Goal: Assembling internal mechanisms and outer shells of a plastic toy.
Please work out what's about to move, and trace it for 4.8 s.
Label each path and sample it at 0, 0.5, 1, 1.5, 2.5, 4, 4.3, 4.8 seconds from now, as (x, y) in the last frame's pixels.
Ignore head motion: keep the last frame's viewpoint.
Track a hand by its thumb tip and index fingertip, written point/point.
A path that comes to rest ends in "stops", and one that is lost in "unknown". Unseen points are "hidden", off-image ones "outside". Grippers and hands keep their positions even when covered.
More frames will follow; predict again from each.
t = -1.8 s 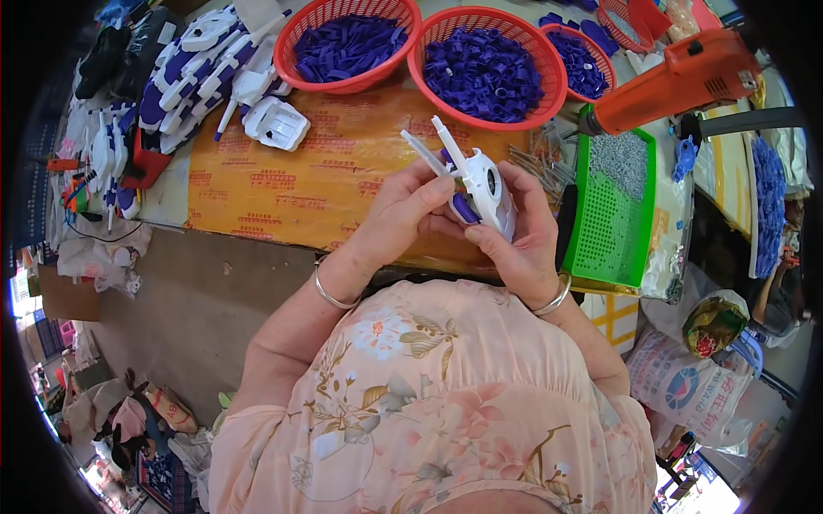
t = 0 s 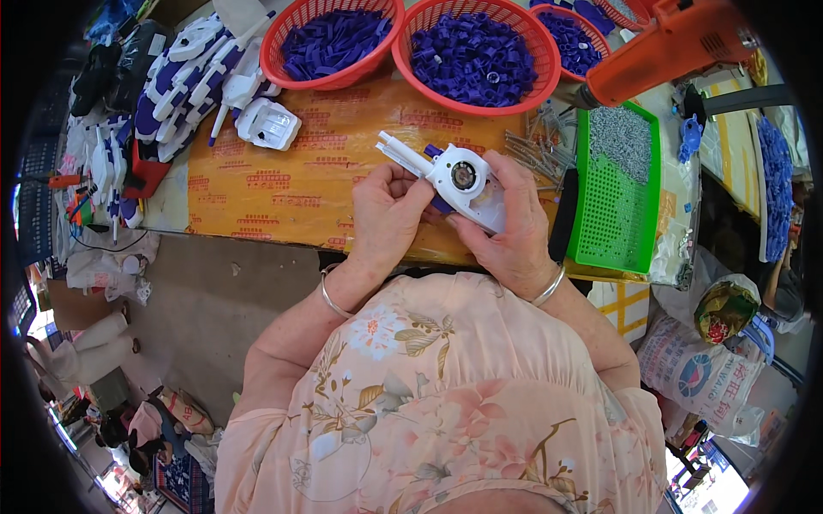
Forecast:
white and purple toy walkie-talkie: (463, 184) (465, 184) (468, 181) (464, 183) (470, 185) (457, 195) (443, 180) (424, 180)
left hand: (428, 176)/(426, 176) (428, 176)/(424, 177) (426, 179)/(427, 167) (433, 179)/(429, 171) (442, 204)/(450, 161) (449, 211)/(447, 157) (422, 193)/(424, 147) (394, 210)/(387, 139)
right hand: (464, 220)/(491, 154) (463, 219)/(489, 156) (462, 218)/(494, 152) (462, 219)/(492, 154) (473, 224)/(490, 168) (469, 226)/(482, 180) (492, 202)/(488, 188) (465, 210)/(475, 195)

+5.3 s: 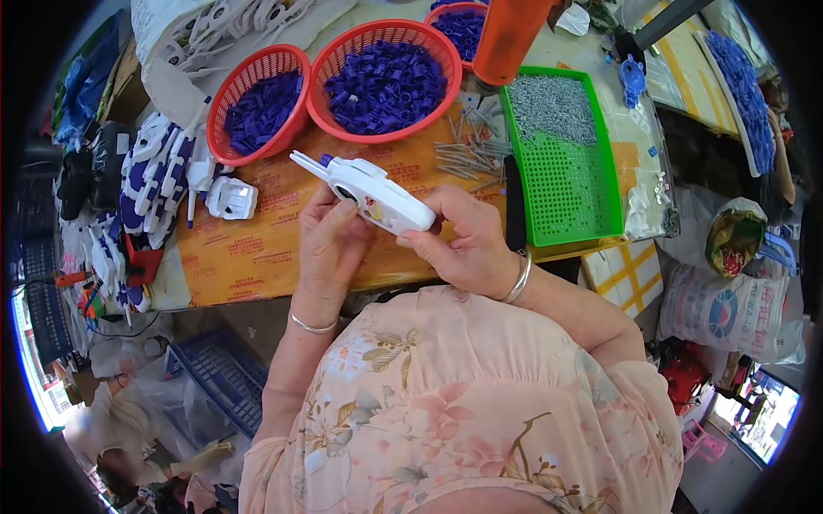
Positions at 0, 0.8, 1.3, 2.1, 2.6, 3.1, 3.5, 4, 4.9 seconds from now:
white and purple toy walkie-talkie: (374, 197) (411, 208) (403, 212) (395, 236) (417, 239) (423, 241) (406, 266) (409, 273) (415, 281)
small purple antenna cap: hidden hidden hidden hidden hidden hidden (414, 149) (406, 163) (417, 177)
left hand: (349, 201)/(351, 165) (403, 259)/(392, 206) (379, 235)/(356, 196) (378, 166)/(383, 177) (403, 160)/(406, 172) (415, 157)/(424, 163) (408, 183)/(418, 185) (418, 200)/(422, 201) (427, 209)/(430, 211)
right hand: (407, 240)/(419, 220) (423, 188)/(419, 181) (414, 205)/(407, 182) (510, 45)/(507, 26) (498, 29)/(499, 24) (640, 114)/(624, 97) (425, 156)/(411, 141) (414, 165)/(398, 153) (421, 175)/(414, 174)

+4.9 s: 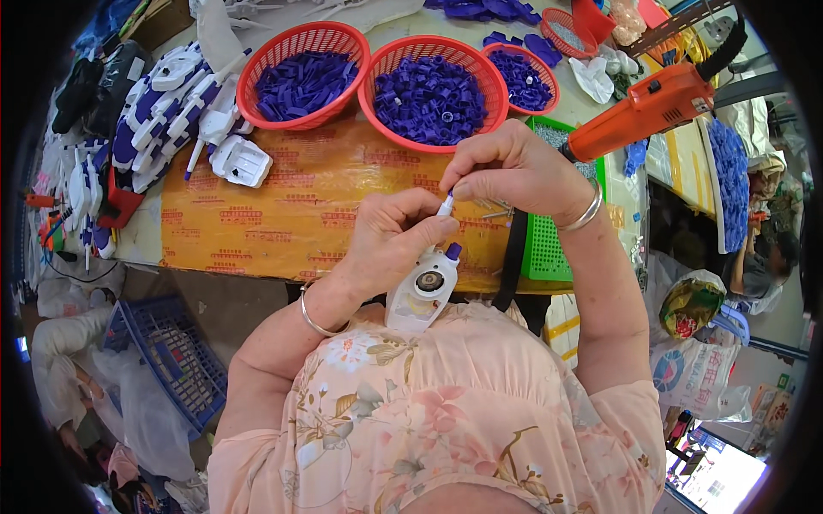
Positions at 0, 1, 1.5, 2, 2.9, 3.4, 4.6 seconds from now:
white and purple toy walkie-talkie: (423, 288) (413, 261) (438, 198) (380, 216) (370, 225) (371, 227) (375, 178)
small purple antenna cap: (453, 191) (416, 156) (501, 106) (334, 127) (333, 147) (336, 152) (297, 119)
left hand: (451, 223)/(451, 225) (423, 179)/(424, 183) (409, 251)/(409, 219) (379, 227)/(375, 181) (367, 226)/(372, 197) (371, 228)/(373, 201) (355, 186)/(361, 140)
right hand: (458, 191)/(450, 188) (434, 258)/(422, 232) (467, 202)/(449, 173) (398, 208)/(394, 196) (493, 48)/(493, 43) (478, 36)/(485, 35) (409, 200)/(398, 138)

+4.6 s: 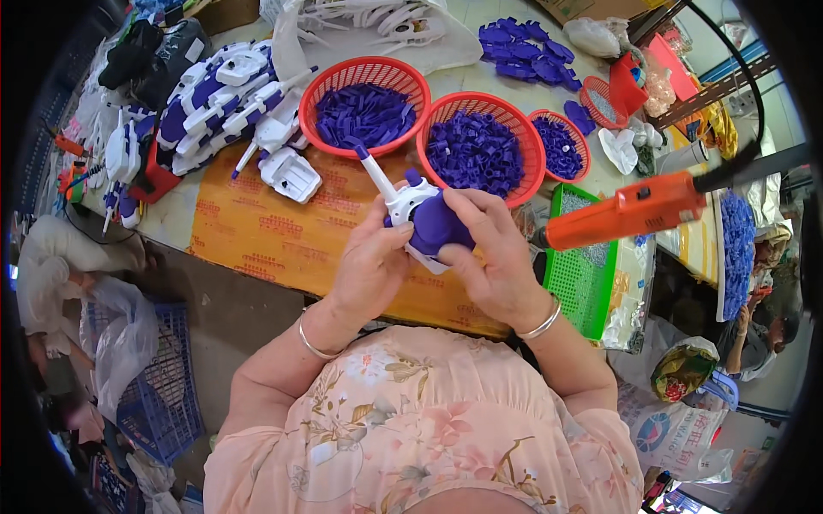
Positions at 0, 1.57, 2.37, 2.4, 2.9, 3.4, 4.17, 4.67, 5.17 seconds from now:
white and purple toy walkie-talkie: (423, 221) (430, 254) (440, 273) (440, 268) (456, 258) (478, 243) (468, 247) (468, 251) (449, 251)
small purple antenna cap: (361, 152) (328, 213) (325, 240) (328, 236) (428, 173) (547, 184) (539, 186) (519, 187) (528, 194)
purple toy face cover: (438, 225) (422, 261) (433, 283) (434, 276) (453, 260) (480, 250) (469, 248) (472, 246) (449, 253)
left hand: (404, 225)/(413, 182) (420, 287)/(418, 217) (430, 316)/(432, 252) (432, 311)/(432, 243) (463, 282)/(453, 199) (456, 279)/(451, 258) (452, 275)/(453, 253) (422, 260)/(451, 257) (413, 275)/(425, 258)
right hand: (448, 246)/(452, 190) (451, 287)/(462, 254) (438, 306)/(460, 257) (438, 303)/(461, 254) (464, 267)/(477, 225) (506, 248)/(490, 216) (493, 239)/(483, 220) (496, 225)/(474, 218) (464, 263)/(466, 229)

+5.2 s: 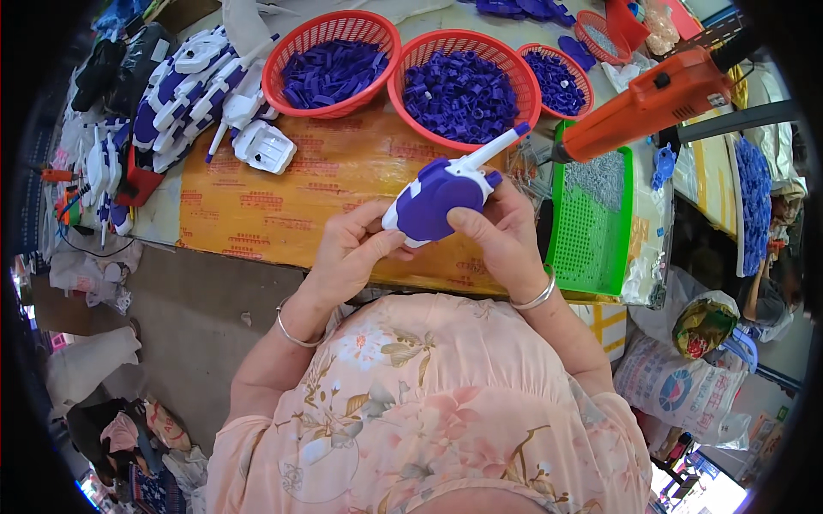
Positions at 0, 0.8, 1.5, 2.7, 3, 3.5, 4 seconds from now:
white and purple toy walkie-talkie: (437, 202) (391, 178) (158, 77) stops
small purple antenna cap: (522, 130) (461, 78) hidden hidden hidden hidden hidden
purple toy face cover: (438, 204) (399, 180) hidden hidden hidden hidden hidden
white toy back shell: hidden hidden hidden hidden outside (435, 216) (406, 192)
white toy front shell with speaker: hidden hidden hidden hidden outside (416, 229) (436, 192)
left hand: (401, 232)/(414, 212) (375, 230)/(371, 207) (160, 97)/(159, 88) (357, 6)/(348, 5) (300, 19)/(294, 24) (351, 202)/(372, 164) (429, 218)/(431, 176)
right hand: (455, 214)/(455, 176) (460, 212)/(457, 175) (445, 237)/(442, 219) (434, 236)/(434, 227) (435, 234)/(437, 224) (447, 266)/(431, 214) (429, 238)/(453, 188)

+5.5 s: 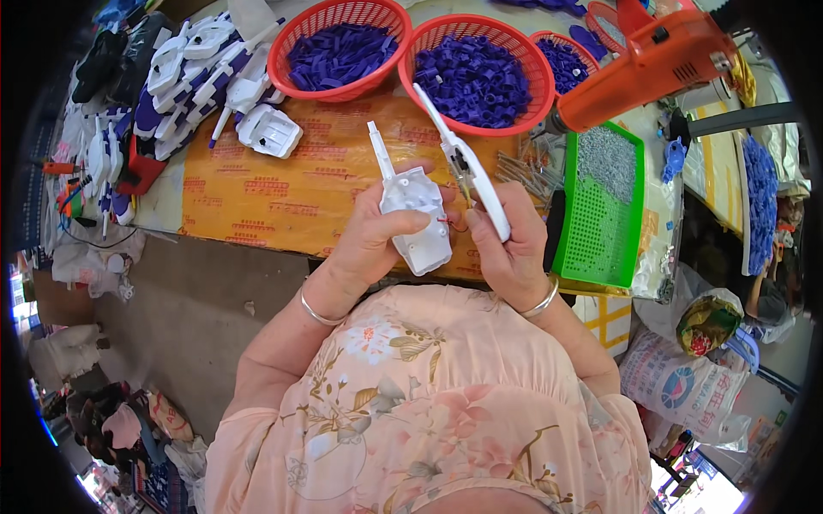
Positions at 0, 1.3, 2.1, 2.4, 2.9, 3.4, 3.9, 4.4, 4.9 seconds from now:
white toy back shell: (415, 218) (399, 206) (420, 203) (405, 188) (417, 193) (436, 197) (444, 165) (451, 215) (440, 219)
white toy front shell with speaker: (473, 180) (453, 191) (425, 283) (432, 246) (430, 254) (448, 259) (459, 242) (475, 242) (462, 250)
small green circuit board: (462, 173) hidden (443, 206) (422, 178) (454, 185) (461, 180) (468, 188) (461, 187) (452, 197)
left hand: (426, 210)/(433, 168) (408, 184)/(413, 166) (441, 191)/(453, 178) (417, 170)/(423, 145) (421, 194)/(432, 150) (434, 203)/(451, 161) (443, 180)/(462, 138) (447, 197)/(467, 175) (436, 205)/(458, 184)
right hand: (470, 217)/(474, 198) (475, 242)/(480, 210) (478, 311)/(466, 275) (472, 232)/(481, 211) (476, 186)/(479, 176) (487, 180)/(491, 169) (488, 186)/(492, 176) (480, 190)/(487, 182) (476, 200)/(484, 198)

